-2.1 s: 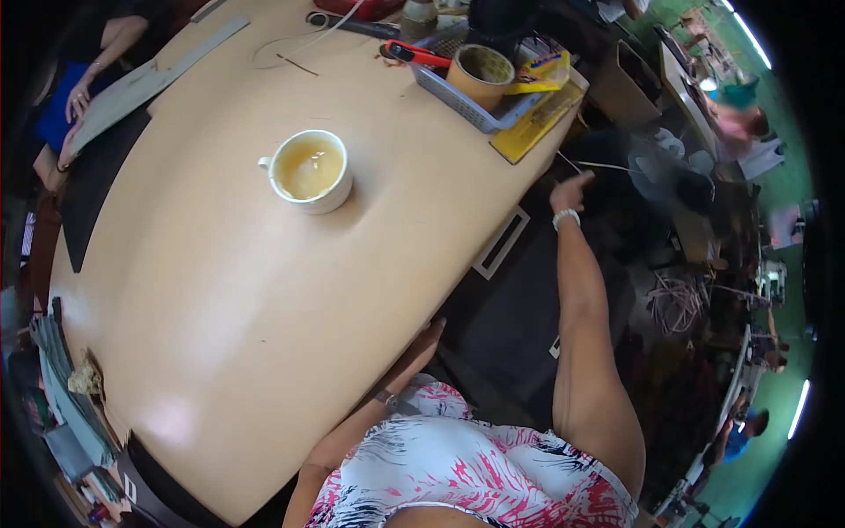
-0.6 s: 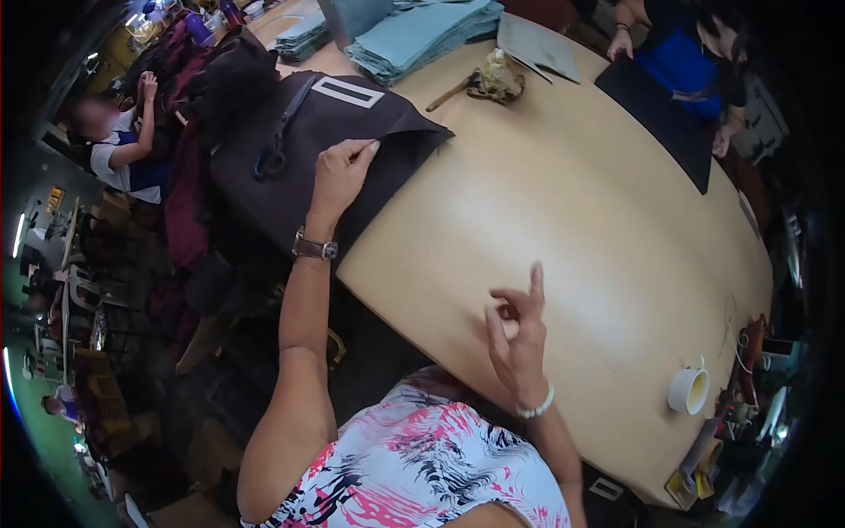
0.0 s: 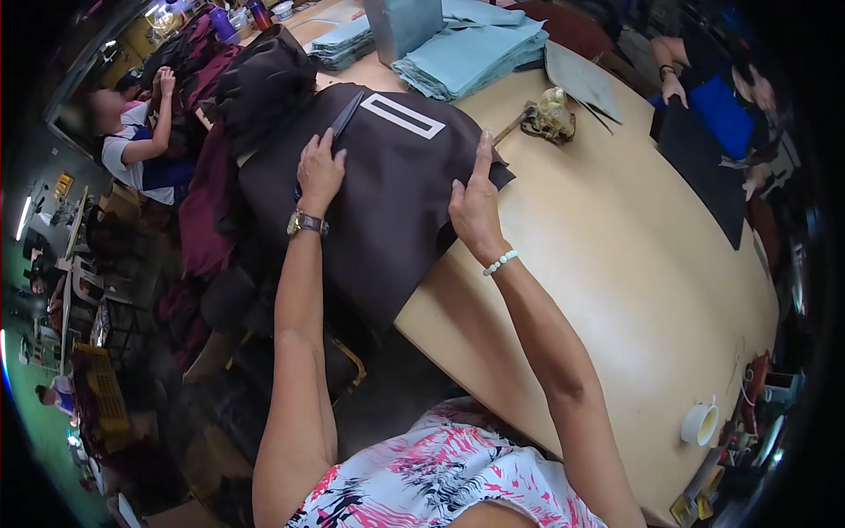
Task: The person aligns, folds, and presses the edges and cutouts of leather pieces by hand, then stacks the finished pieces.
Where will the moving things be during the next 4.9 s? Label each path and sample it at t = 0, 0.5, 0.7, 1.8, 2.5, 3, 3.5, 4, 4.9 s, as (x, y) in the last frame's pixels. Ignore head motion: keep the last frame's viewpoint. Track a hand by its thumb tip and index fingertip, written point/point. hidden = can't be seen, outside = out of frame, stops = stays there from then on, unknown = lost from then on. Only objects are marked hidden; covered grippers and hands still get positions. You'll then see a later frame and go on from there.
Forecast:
dark brown leather piece with white rectangular cutout: (376, 191) (493, 285) (548, 334) (622, 429) (594, 440) (604, 441) (600, 442) (614, 424) (618, 429)
left hand: (340, 149)/(329, 128) (392, 139)/(386, 109) (536, 242)/(543, 195) (643, 363)/(650, 354) (561, 450)/(586, 416) (593, 374)/(606, 364) (588, 403)/(623, 369) (625, 369)/(657, 345) (602, 400)/(623, 385)
right hand: (457, 184)/(493, 134) (618, 313)/(673, 269) (655, 380)/(701, 345) (662, 475)/(682, 482) (645, 479)/(674, 477) (659, 463)/(691, 445) (662, 442)/(694, 442) (665, 428)/(700, 435) (690, 418)/(700, 422)

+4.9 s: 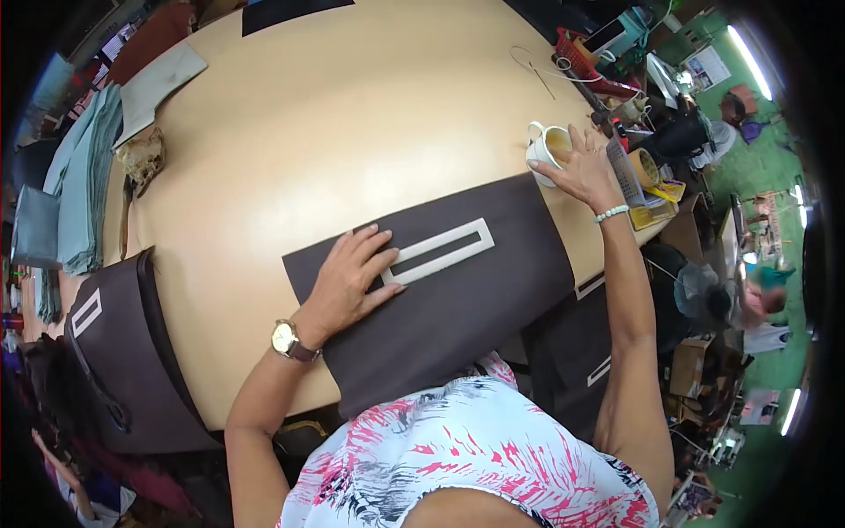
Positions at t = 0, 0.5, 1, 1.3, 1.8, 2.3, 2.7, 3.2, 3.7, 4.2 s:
dark brown leather piece with white rectangular cutout: (442, 290) (434, 289) (428, 296) (426, 293) (428, 292) (425, 294) (420, 299) (415, 302) stops
right hand: (532, 170)/(555, 154) (593, 193)/(578, 177) (506, 268)/(480, 231) (497, 256)/(483, 218) (497, 250)/(489, 211) (491, 259)/(466, 223) (457, 271)/(432, 236) (414, 289)/(389, 252) (417, 290)/(397, 250) (430, 307)/(388, 281)

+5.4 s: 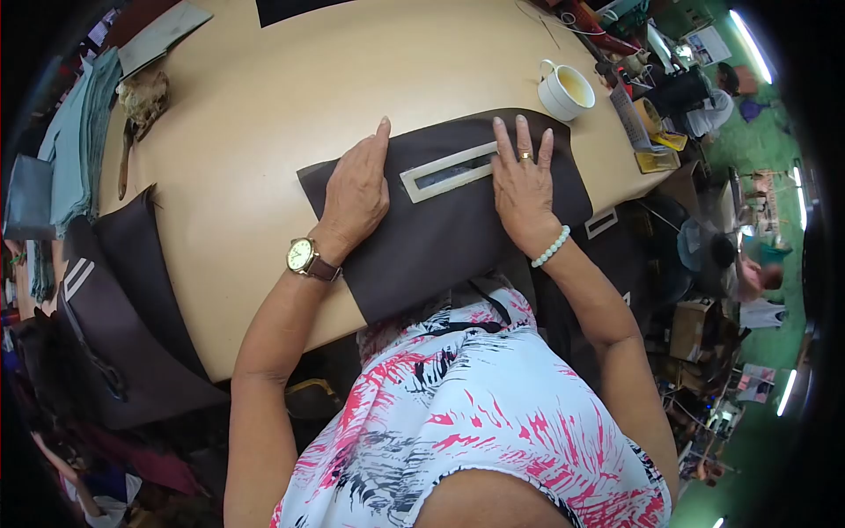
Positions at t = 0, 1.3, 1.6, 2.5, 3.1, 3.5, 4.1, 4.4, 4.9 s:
dark brown leather piece with white rectangular cutout: (449, 218) (451, 212) (460, 204) (443, 178) (367, 48) outside (411, 157) (408, 143) (382, 113)
left hand: (369, 171)/(387, 119) (374, 170)/(390, 122) (377, 169)/(390, 124) (277, 189)/(246, 168) outside (166, 8)/outside (286, 208)/(282, 186) (280, 136)/(287, 113) (254, 97)/(254, 84)
right hand: (499, 174)/(501, 148) (468, 205)/(441, 175) (557, 168)/(570, 135) (546, 124)/(577, 93) outside outside (533, 134)/(550, 102) (510, 76)/(554, 46) (469, 28)/outside

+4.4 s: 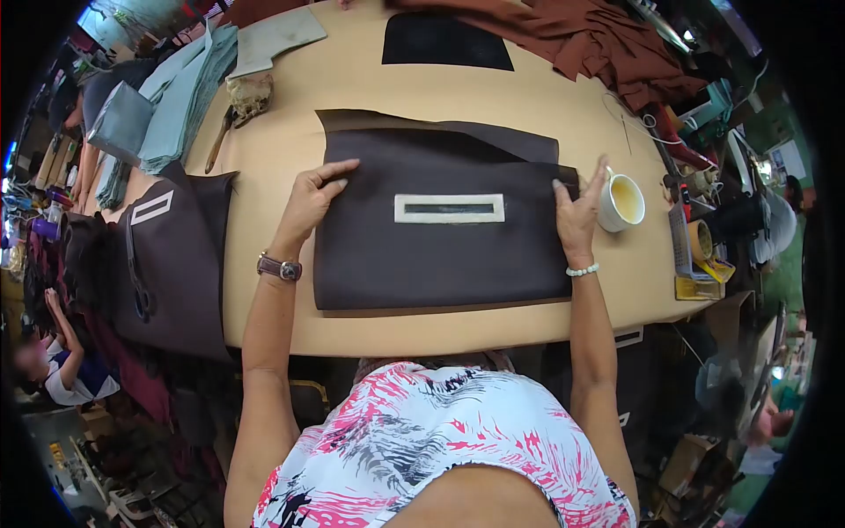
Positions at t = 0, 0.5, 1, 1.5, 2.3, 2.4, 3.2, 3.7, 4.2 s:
dark brown leather piece with white rectangular cutout: (446, 222) (438, 185) (434, 179) (435, 184) (433, 172) (437, 175) (440, 197) (465, 244) (455, 245)
left hand: (345, 182)/(357, 163) (338, 134)/(342, 122) (341, 126)/(340, 113) (339, 121)/(337, 112) (388, 179)/(372, 144) (422, 237)/(413, 195) (353, 281)/(364, 255) (364, 334)/(374, 311) (342, 192)/(333, 172)
right hand: (560, 179)/(609, 156) (538, 121)/(570, 95) (526, 108)/(553, 84) (529, 109)/(556, 88) (497, 141)/(517, 108) (467, 207)/(486, 166) (557, 249)/(593, 222) (583, 303)/(615, 272) (559, 262)/(586, 227)

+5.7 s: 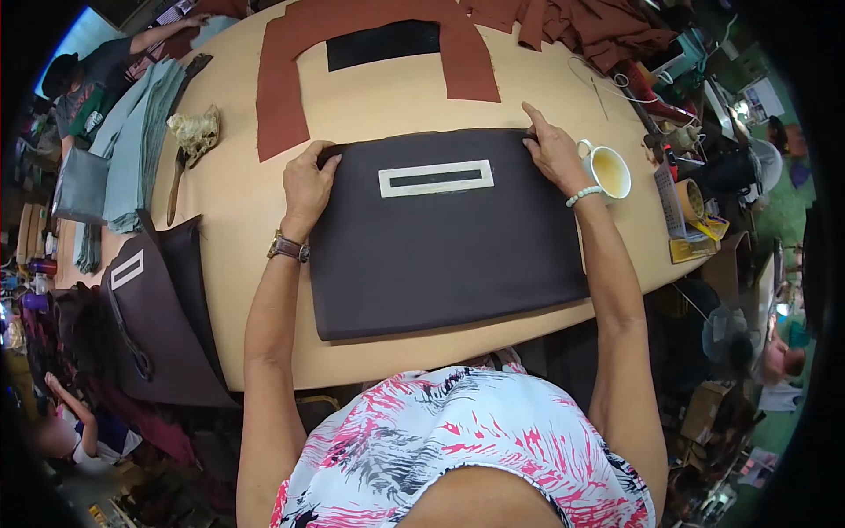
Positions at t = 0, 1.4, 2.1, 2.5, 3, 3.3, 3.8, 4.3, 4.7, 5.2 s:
dark brown leather piece with white rectangular cutout: (446, 231) (468, 256) (456, 220) (387, 119) (440, 238) (441, 249) (438, 247) (442, 236) (447, 242) (455, 252)
left hand: (337, 154)/(332, 146) (397, 357)/(395, 319) (332, 260)/(339, 246) (199, 226)/(202, 199) (307, 282)/(318, 270) (317, 305)/(331, 295) (327, 344)/(333, 335) (321, 327)/(333, 323) (328, 323)/(331, 309) (335, 299)/(333, 273)
right hand: (528, 141)/(526, 106) (571, 307)/(607, 282) (560, 241)/(585, 206) (573, 129)/(606, 89) (575, 291)/(603, 266) (570, 290)/(609, 259) (553, 242)/(537, 211) (538, 252)/(510, 221) (527, 196)/(499, 168) (568, 225)/(604, 200)

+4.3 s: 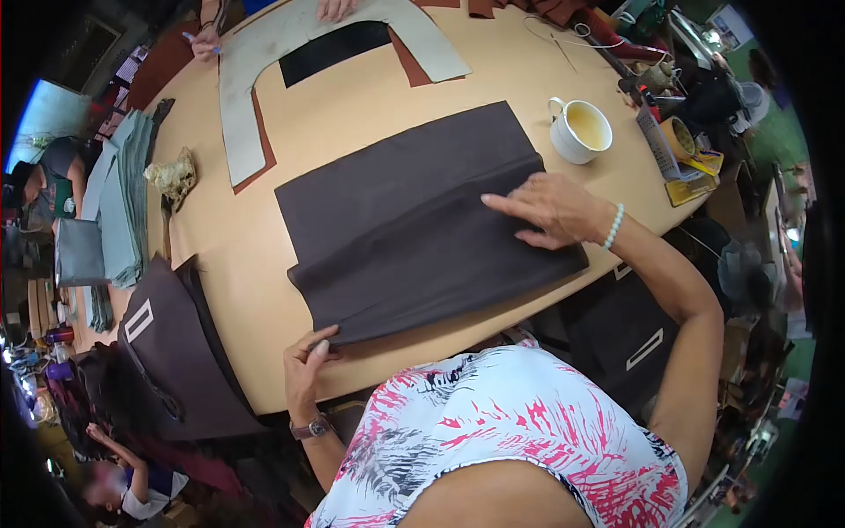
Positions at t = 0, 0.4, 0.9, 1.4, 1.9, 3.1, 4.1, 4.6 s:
dark brown leather piece with white rectangular cutout: (422, 227) (428, 232) (438, 240) (435, 240) (427, 241) (541, 252) (633, 328) (640, 335)
left hand: (324, 339)/(336, 333) (331, 333)/(332, 319) (332, 310)/(326, 284) (319, 270)/(292, 237) (313, 277)/(304, 250) (413, 304)/(405, 268) (616, 337)/(619, 326) (626, 351)/(623, 349)
right hand: (525, 223)/(488, 198) (501, 168)/(465, 146) (551, 189)/(583, 155) (533, 131)/(536, 86) (545, 203)/(586, 162) (610, 324)/(597, 302) (677, 337)/(678, 339) (687, 346)/(695, 358)

